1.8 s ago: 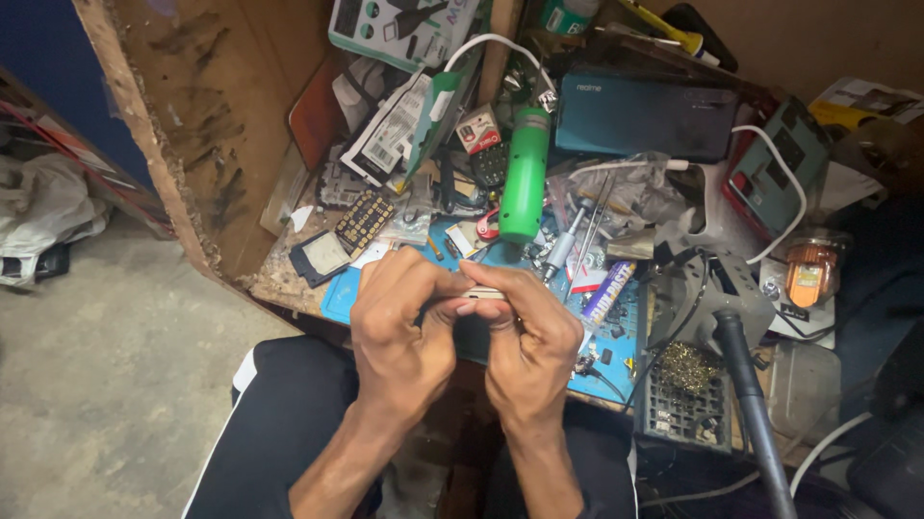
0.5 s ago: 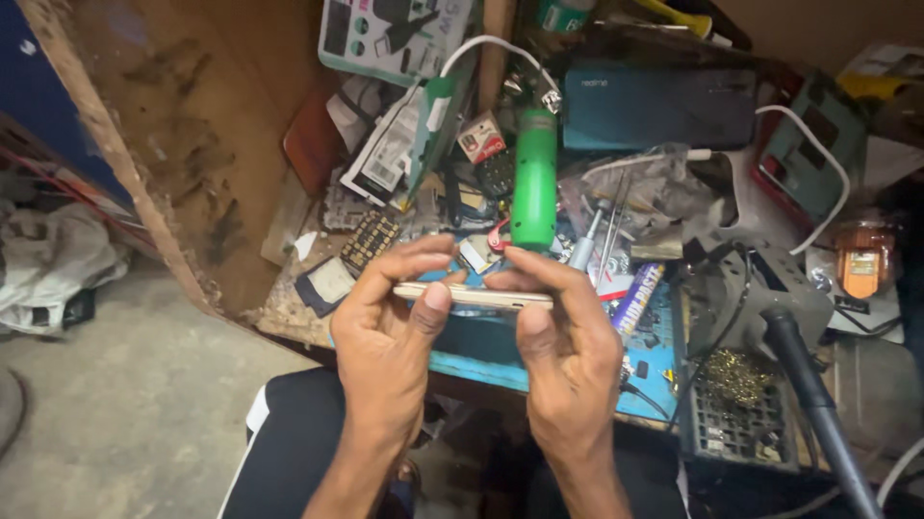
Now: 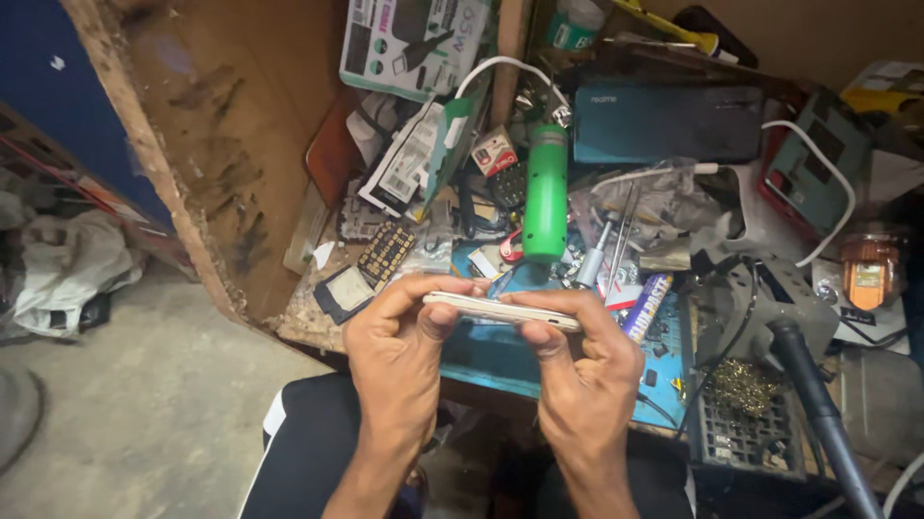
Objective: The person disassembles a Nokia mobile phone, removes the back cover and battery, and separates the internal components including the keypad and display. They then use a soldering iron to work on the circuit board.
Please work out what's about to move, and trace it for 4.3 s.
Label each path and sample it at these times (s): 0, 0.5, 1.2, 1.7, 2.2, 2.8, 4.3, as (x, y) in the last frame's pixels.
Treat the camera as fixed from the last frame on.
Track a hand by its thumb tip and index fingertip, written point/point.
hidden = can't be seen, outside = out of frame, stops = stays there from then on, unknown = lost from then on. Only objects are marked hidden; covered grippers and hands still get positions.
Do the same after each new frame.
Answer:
gold keypad mobile phone: (501, 311) (485, 309) (484, 327) (492, 334) (484, 322) (537, 328) (523, 316)
left hand: (452, 305)/(468, 284) (454, 302)/(453, 287) (482, 325)/(478, 314) (494, 331)/(486, 323) (478, 321)/(477, 301) (517, 352)/(517, 311) (496, 320)/(501, 306)
right hand: (523, 317)/(519, 300) (510, 322)/(521, 275) (482, 332)/(497, 309) (489, 328)/(507, 319) (485, 324)/(501, 312) (560, 307)/(533, 285) (524, 332)/(507, 271)

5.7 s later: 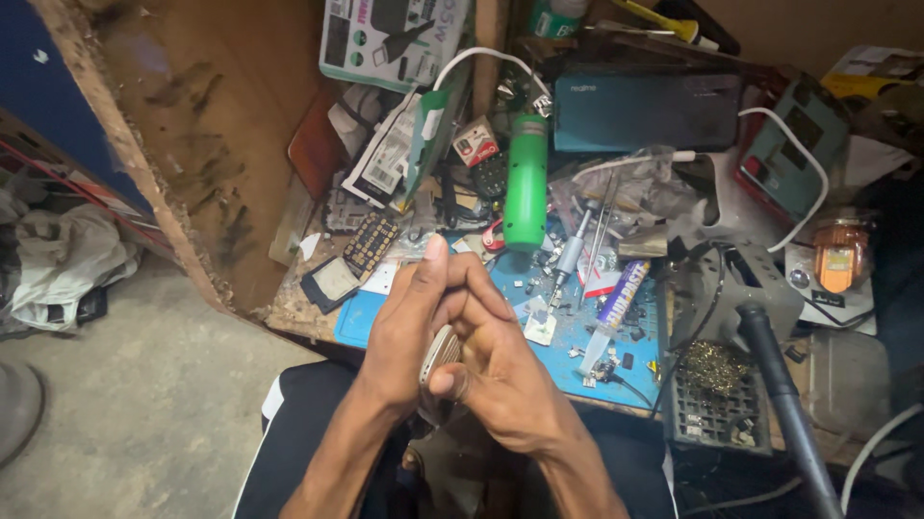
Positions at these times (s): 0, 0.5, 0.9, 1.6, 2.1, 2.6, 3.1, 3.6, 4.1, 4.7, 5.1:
gold keypad mobile phone: (439, 360) (442, 362) (436, 355) (489, 305) (509, 317) (510, 325) (492, 295) (487, 306) (503, 304) (498, 306) (494, 312)
left hand: (426, 240)/(495, 314) (425, 241)/(493, 311) (417, 243)/(491, 301) (501, 312)/(485, 268) (520, 317)/(501, 300) (510, 323)/(502, 305) (481, 298)/(494, 281) (491, 306)/(477, 276) (507, 327)/(480, 295) (494, 319)/(480, 304) (489, 323)/(469, 312)
right hand: (435, 381)/(423, 332) (444, 389)/(438, 341) (422, 377)/(419, 337) (542, 297)/(506, 287) (568, 300)/(531, 307) (567, 299)/(533, 313) (521, 300)/(508, 279) (554, 291)/(543, 276) (570, 295)/(540, 280) (575, 284)/(541, 276) (572, 290)/(535, 290)

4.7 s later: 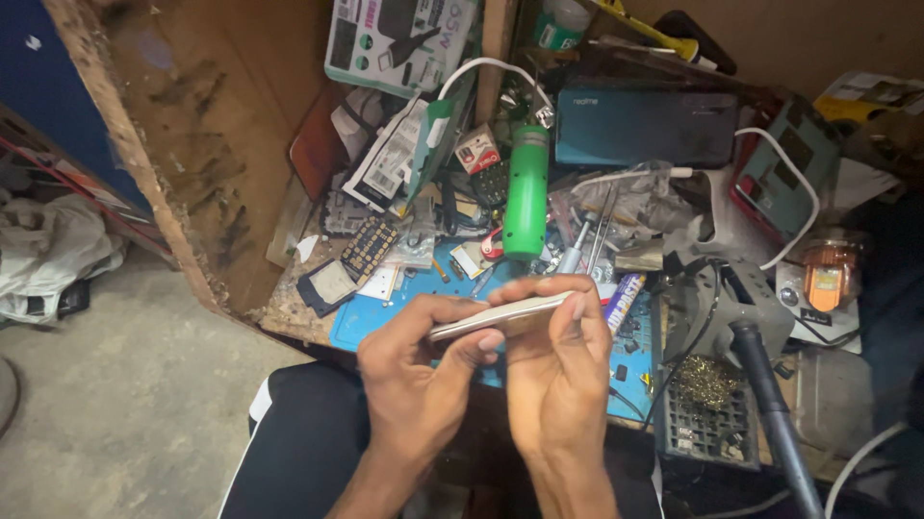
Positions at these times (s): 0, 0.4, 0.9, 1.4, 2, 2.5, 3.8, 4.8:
gold keypad mobile phone: (501, 317) (497, 323) (516, 324) (489, 312) (513, 316) (498, 313) (466, 299) (479, 308)
left hand: (497, 330)/(483, 314) (491, 333)/(471, 321) (493, 340)/(490, 306) (426, 310)/(459, 289) (473, 329)/(490, 303) (457, 325)/(471, 299) (423, 305)/(435, 278) (431, 316)/(442, 302)
right hand: (579, 299)/(545, 289) (576, 304)/(539, 302) (605, 298)/(565, 309) (589, 303)/(530, 271) (594, 303)/(549, 297) (583, 312)/(543, 260) (525, 298)/(512, 265) (549, 303)/(509, 275)

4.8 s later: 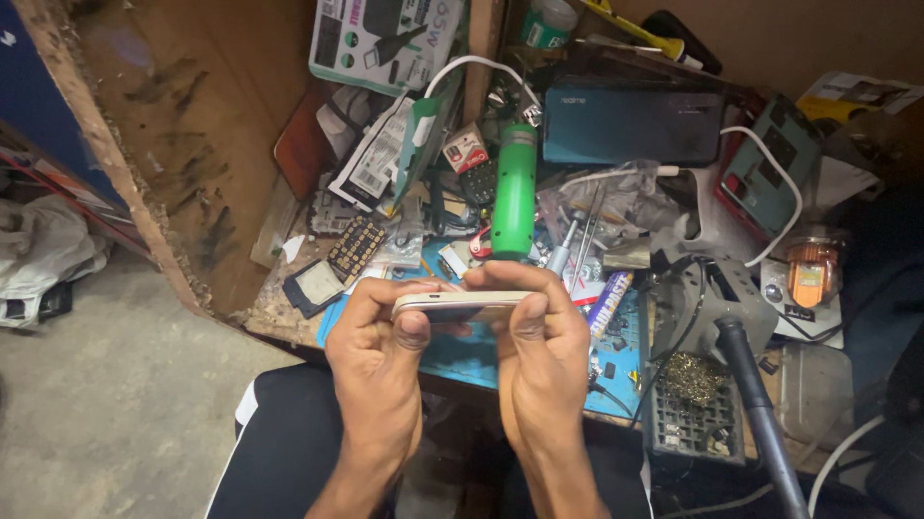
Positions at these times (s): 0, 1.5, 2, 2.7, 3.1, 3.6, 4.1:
gold keypad mobile phone: (465, 306) (409, 283) (393, 274) (480, 296) (478, 309) (483, 307) (486, 315)
left hand: (415, 314)/(428, 300) (383, 285)/(429, 271) (434, 303)/(412, 247) (331, 277)/(366, 224) (488, 322)/(468, 279) (478, 317)/(479, 294) (420, 311)/(485, 297)
right hand: (535, 299)/(496, 272) (468, 309)/(429, 291) (479, 314)/(417, 294) (525, 298)/(518, 280) (502, 312)/(499, 277) (493, 318)/(489, 256) (487, 327)/(484, 264)

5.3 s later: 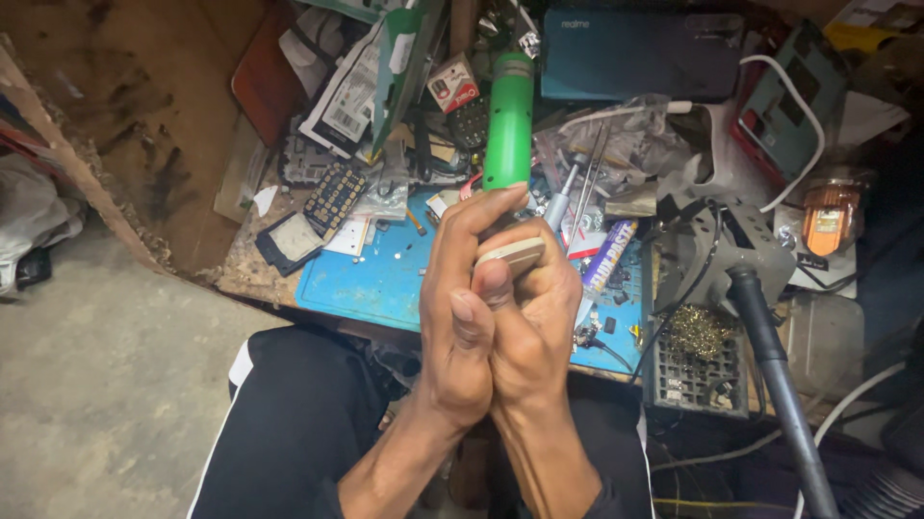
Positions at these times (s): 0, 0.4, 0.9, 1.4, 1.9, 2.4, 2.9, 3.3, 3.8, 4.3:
gold keypad mobile phone: (510, 258) (496, 267) (495, 274) (507, 271) (517, 270) (534, 276) (531, 270) (524, 267) (474, 247) (404, 232)
left hand: (463, 307)/(508, 196) (462, 299)/(517, 203) (507, 296)/(530, 241) (507, 275)/(533, 243) (535, 303)/(528, 222) (534, 289)/(548, 234) (529, 263)/(545, 250) (515, 265)/(545, 249) (474, 255)/(481, 224) (348, 218)/(377, 183)
right hand: (483, 270)/(485, 266) (526, 285)/(501, 210) (553, 252)/(520, 254) (561, 263)/(523, 263) (575, 255)/(518, 252) (589, 261)/(540, 253) (582, 263)/(535, 273) (571, 261)/(529, 281) (589, 250)/(541, 231) (440, 265)/(451, 238)

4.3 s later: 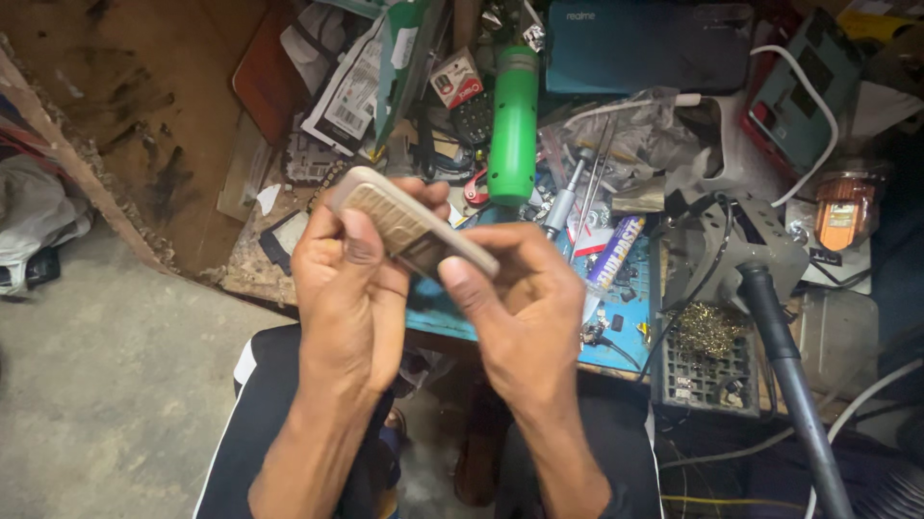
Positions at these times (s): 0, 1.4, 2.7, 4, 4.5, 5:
gold keypad mobile phone: (411, 228) (494, 240) (400, 244) (460, 245) (465, 253) (464, 260)
left hand: (355, 214)/(384, 179) (450, 235)/(435, 187) (336, 231)/(349, 206) (465, 248)/(447, 228) (474, 258)/(453, 240) (467, 261)/(449, 249)
right hand: (447, 262)/(459, 234) (492, 237)/(539, 184) (441, 266)/(431, 235) (505, 245)/(481, 222) (494, 250)/(475, 230) (466, 259)/(472, 224)

